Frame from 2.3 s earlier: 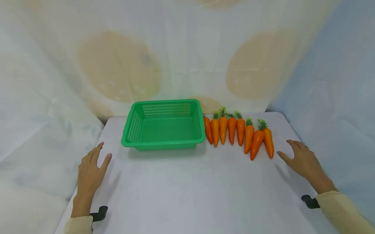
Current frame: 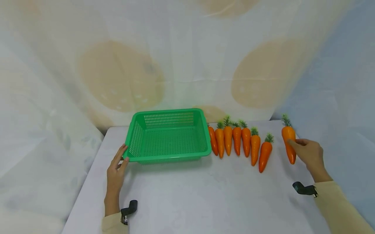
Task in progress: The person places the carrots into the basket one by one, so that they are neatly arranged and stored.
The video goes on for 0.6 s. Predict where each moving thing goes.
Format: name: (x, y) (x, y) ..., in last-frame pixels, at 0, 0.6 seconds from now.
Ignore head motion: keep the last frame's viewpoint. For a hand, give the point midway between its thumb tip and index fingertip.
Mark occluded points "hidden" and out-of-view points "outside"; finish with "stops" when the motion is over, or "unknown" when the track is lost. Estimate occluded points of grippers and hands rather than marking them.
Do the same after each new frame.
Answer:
orange toy carrot: (290, 143) (266, 132)
right hand: (293, 141) (270, 131)

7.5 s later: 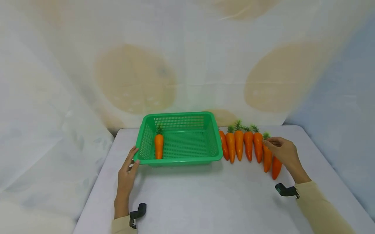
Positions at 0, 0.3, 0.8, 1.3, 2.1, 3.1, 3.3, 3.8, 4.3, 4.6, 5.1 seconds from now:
dark orange toy carrot: (277, 164) (277, 164) (277, 164) (278, 162) (281, 157) (271, 148) (267, 147) (259, 143) (248, 140) (242, 138) (234, 137)
right hand: (266, 141) (279, 147) (285, 158) (282, 161) (285, 155) (275, 144) (271, 143) (263, 139) (251, 135) (244, 134) (235, 133)

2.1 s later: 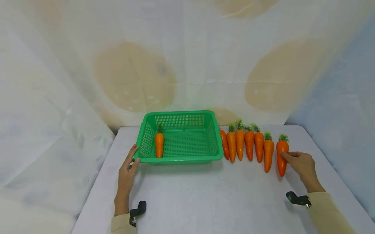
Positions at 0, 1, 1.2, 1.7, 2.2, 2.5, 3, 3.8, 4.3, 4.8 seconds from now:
dark orange toy carrot: (282, 157) (272, 148) (268, 146) (260, 143) (249, 139) (242, 137) (234, 137) (219, 136) (210, 136) (203, 136)
right hand: (286, 155) (276, 144) (272, 143) (264, 138) (252, 135) (245, 133) (236, 132) (220, 131) (211, 131) (205, 132)

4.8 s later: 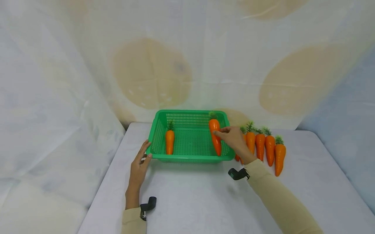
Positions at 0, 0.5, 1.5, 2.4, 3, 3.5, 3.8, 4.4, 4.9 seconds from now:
dark orange toy carrot: (216, 136) (206, 135) (189, 136) (180, 140) (175, 141) stops
right hand: (217, 132) (207, 131) (191, 133) (184, 138) (178, 141) (181, 140) (187, 138) (204, 133) (223, 132)

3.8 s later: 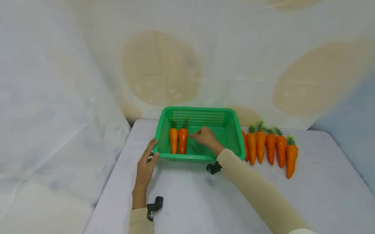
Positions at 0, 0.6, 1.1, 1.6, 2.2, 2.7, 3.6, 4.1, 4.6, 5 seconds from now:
orange toy carrot: (291, 160) (291, 160) (291, 160) (291, 160) (291, 160) (291, 160) (292, 160) (297, 159) (295, 153) (287, 148)
right hand: (194, 137) (212, 133) (233, 132) (253, 136) (275, 142) (289, 149) (295, 159) (299, 157) (296, 150) (288, 145)

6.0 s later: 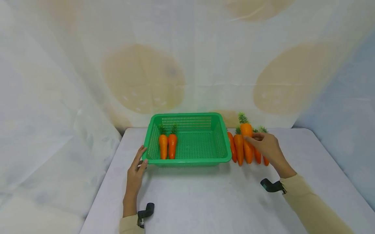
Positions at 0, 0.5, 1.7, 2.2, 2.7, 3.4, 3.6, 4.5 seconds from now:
orange toy carrot: (248, 142) (234, 139) (207, 137) (197, 137) (190, 140) (183, 142) (182, 143) (181, 145)
right hand: (248, 136) (235, 134) (208, 132) (198, 134) (191, 137) (186, 142) stops

